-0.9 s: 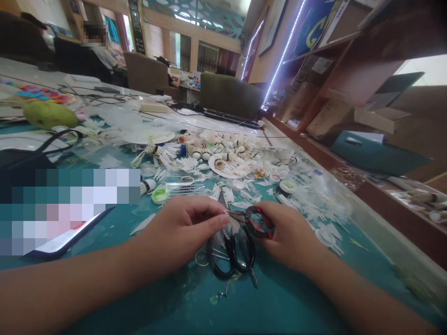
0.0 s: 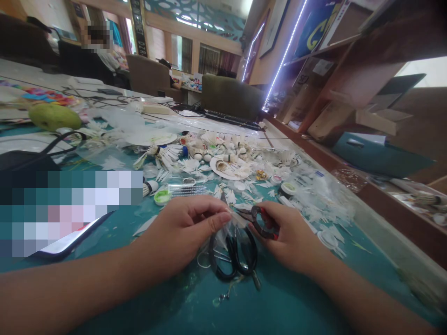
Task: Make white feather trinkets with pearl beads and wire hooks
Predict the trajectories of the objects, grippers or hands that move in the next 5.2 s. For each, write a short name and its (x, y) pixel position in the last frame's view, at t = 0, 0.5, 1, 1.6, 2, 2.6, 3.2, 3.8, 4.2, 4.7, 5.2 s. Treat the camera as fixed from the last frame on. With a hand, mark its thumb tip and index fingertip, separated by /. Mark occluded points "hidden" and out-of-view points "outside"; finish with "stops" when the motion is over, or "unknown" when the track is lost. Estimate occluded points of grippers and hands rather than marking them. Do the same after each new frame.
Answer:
red-handled pliers: (261, 221) (261, 222) (261, 223) (261, 223) (279, 243) (268, 253) (264, 253) (262, 252) (264, 254) (262, 252) (261, 249)
white feather trinket: (238, 221) (237, 222) (238, 224) (236, 226) (235, 225) (242, 244) (241, 244) (247, 273) (245, 283) stops
left hand: (230, 215)/(234, 226) (231, 216)/(234, 226) (231, 218)/(232, 230) (230, 218)/(232, 232) (230, 220)/(235, 232) (231, 241)/(246, 245) (232, 244)/(247, 250) (239, 272)/(249, 282) (234, 276)/(247, 290) (235, 278)/(247, 293) (235, 277)/(243, 294)
right hand: (251, 225)/(255, 226) (256, 225)/(253, 221) (259, 217)/(257, 216) (262, 218)/(259, 213) (254, 256)/(250, 252) (284, 268)/(249, 291) (279, 254)/(241, 284) (263, 267)/(275, 306) (271, 281)/(275, 304) (268, 281)/(270, 298) (267, 276)/(268, 295)

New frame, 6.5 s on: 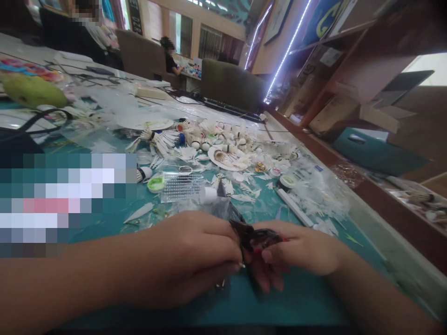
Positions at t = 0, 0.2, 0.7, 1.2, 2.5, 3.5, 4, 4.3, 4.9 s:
red-handled pliers: (258, 241) (259, 242) (264, 223) (264, 221) (262, 223) (261, 223) (260, 223) (259, 223) (255, 225)
white feather trinket: (242, 266) (241, 254) (233, 217) (233, 216) (233, 211) stops
left hand: (231, 261)/(244, 277) (234, 251)/(244, 268) (230, 215)/(232, 225) (230, 211)/(233, 221) (231, 210)/(234, 220) (230, 211)/(232, 221) (230, 208)/(232, 215) stops
right hand: (256, 265)/(254, 262) (257, 261)/(255, 264) (262, 231)/(250, 218) (258, 223)/(257, 225) (254, 228)/(254, 227) (254, 232)/(249, 227) (253, 226)/(249, 226) (252, 226)/(247, 224) (239, 231)/(238, 231)

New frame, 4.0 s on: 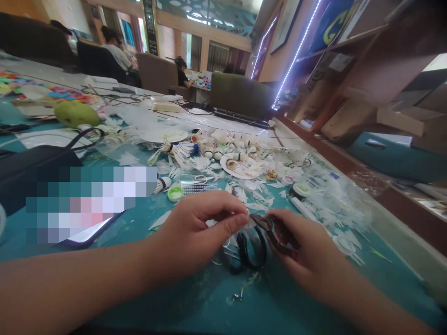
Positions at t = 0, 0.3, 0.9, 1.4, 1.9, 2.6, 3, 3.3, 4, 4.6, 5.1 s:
red-handled pliers: (277, 233) (276, 233) (272, 235) (274, 231) (278, 232) (282, 252) (281, 252) (283, 256) (282, 272) (281, 259) (283, 256)
white feather trinket: (249, 221) (250, 220) (249, 220) (249, 227) (251, 230) (253, 230) (254, 234) (255, 238) (253, 262) (250, 247) (250, 243)
left hand: (248, 217)/(251, 225) (247, 217)/(251, 223) (247, 217)/(252, 224) (246, 224)/(243, 235) (247, 227)/(242, 241) (253, 230)/(256, 239) (253, 234)/(258, 244) (256, 240)/(262, 252) (249, 263)/(256, 280) (248, 247)/(253, 262) (248, 247)/(256, 260)
right hand: (270, 236)/(266, 235) (268, 236)/(263, 233) (256, 240)/(255, 240) (276, 227)/(263, 216) (285, 223)/(272, 209) (284, 256)/(270, 291) (285, 257)/(272, 298) (288, 261)/(273, 303) (288, 290)/(278, 311) (276, 281)/(278, 291) (276, 271)/(279, 286)

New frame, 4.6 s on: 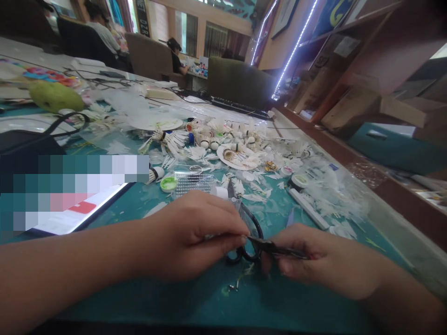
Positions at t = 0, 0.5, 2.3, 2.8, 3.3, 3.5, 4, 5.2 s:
red-handled pliers: (278, 250) (280, 248) (285, 236) (281, 239) (286, 233) (305, 207) (260, 198) (269, 204)
white feather trinket: (247, 239) (247, 235) (253, 222) (251, 221) (248, 221) (253, 224) (256, 221) (254, 220)
left hand: (244, 239)/(250, 255) (244, 239)/(253, 252) (252, 242)/(258, 246) unknown
right hand: (274, 274)/(274, 282) (274, 264)/(275, 277) (267, 251)/(270, 258) (268, 252)/(268, 256) (268, 240)/(276, 249) (271, 219)/(273, 225) (256, 218)/(256, 190) (255, 232)/(251, 230)

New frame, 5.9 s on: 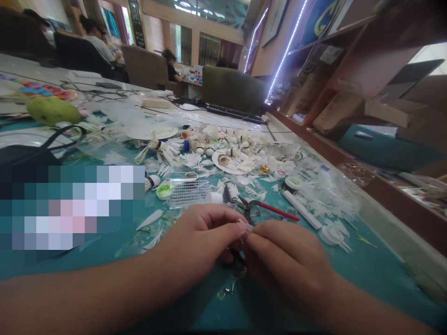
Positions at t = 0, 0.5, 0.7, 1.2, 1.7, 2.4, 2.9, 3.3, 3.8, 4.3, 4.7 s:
white feather trinket: (248, 228) (246, 225) (246, 223) (241, 219) (241, 219) (244, 227) (243, 222) (243, 222) (240, 219) stops
pearl bead strand: hidden hidden hidden (236, 277) (236, 277) (234, 271) (236, 271) (247, 272) (238, 257) (243, 255) (248, 245)
left hand: (252, 229)/(253, 238) (245, 216)/(245, 227) (243, 212)/(243, 222) (240, 208)/(240, 223) (238, 210)/(238, 222) (242, 215)/(241, 230) (240, 211)/(240, 224) (241, 212)/(240, 225) (237, 208)/(236, 220) stops
right hand: (251, 245)/(246, 253) (251, 249)/(248, 260) (254, 248)/(246, 255) (254, 248)/(236, 232) (256, 251)/(239, 238) (261, 261)/(238, 261) (256, 255)/(245, 254) (253, 252)/(253, 253) (254, 240)/(244, 252) (260, 260)/(248, 268) (248, 242)/(234, 252)

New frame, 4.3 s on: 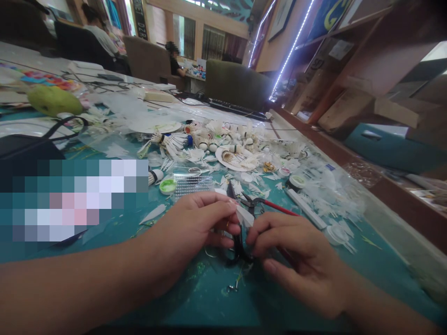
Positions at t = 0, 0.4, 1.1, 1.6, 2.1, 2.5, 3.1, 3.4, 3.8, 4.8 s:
red-handled pliers: (266, 204) (266, 204) (266, 204) (266, 204) (266, 204) (261, 204) (267, 211) (293, 236) (288, 238) (283, 237)
white feather trinket: (245, 217) (245, 215) (249, 216) (253, 221) (254, 221) (247, 215) (253, 218) (251, 212) (248, 218) (244, 220)
pearl bead strand: (249, 253) (254, 243) (244, 242) hidden hidden hidden hidden hidden hidden hidden
left hand: (244, 205)/(242, 220) (241, 205)/(242, 220) (245, 206)/(244, 219) (251, 211)/(250, 225) (253, 212)/(253, 226) (248, 202)/(246, 213) (249, 210)/(250, 224) (250, 208)/(254, 218) (253, 216)/(261, 222) (247, 217)/(254, 231)
right hand: (267, 259)/(255, 266) (255, 240)/(240, 249) (246, 246)/(271, 260) (242, 238)/(272, 246) (240, 241)/(262, 237) (262, 219)/(259, 202) (277, 228)/(265, 195) (297, 249)/(272, 219) (290, 261)/(282, 264) (275, 251)/(272, 258)

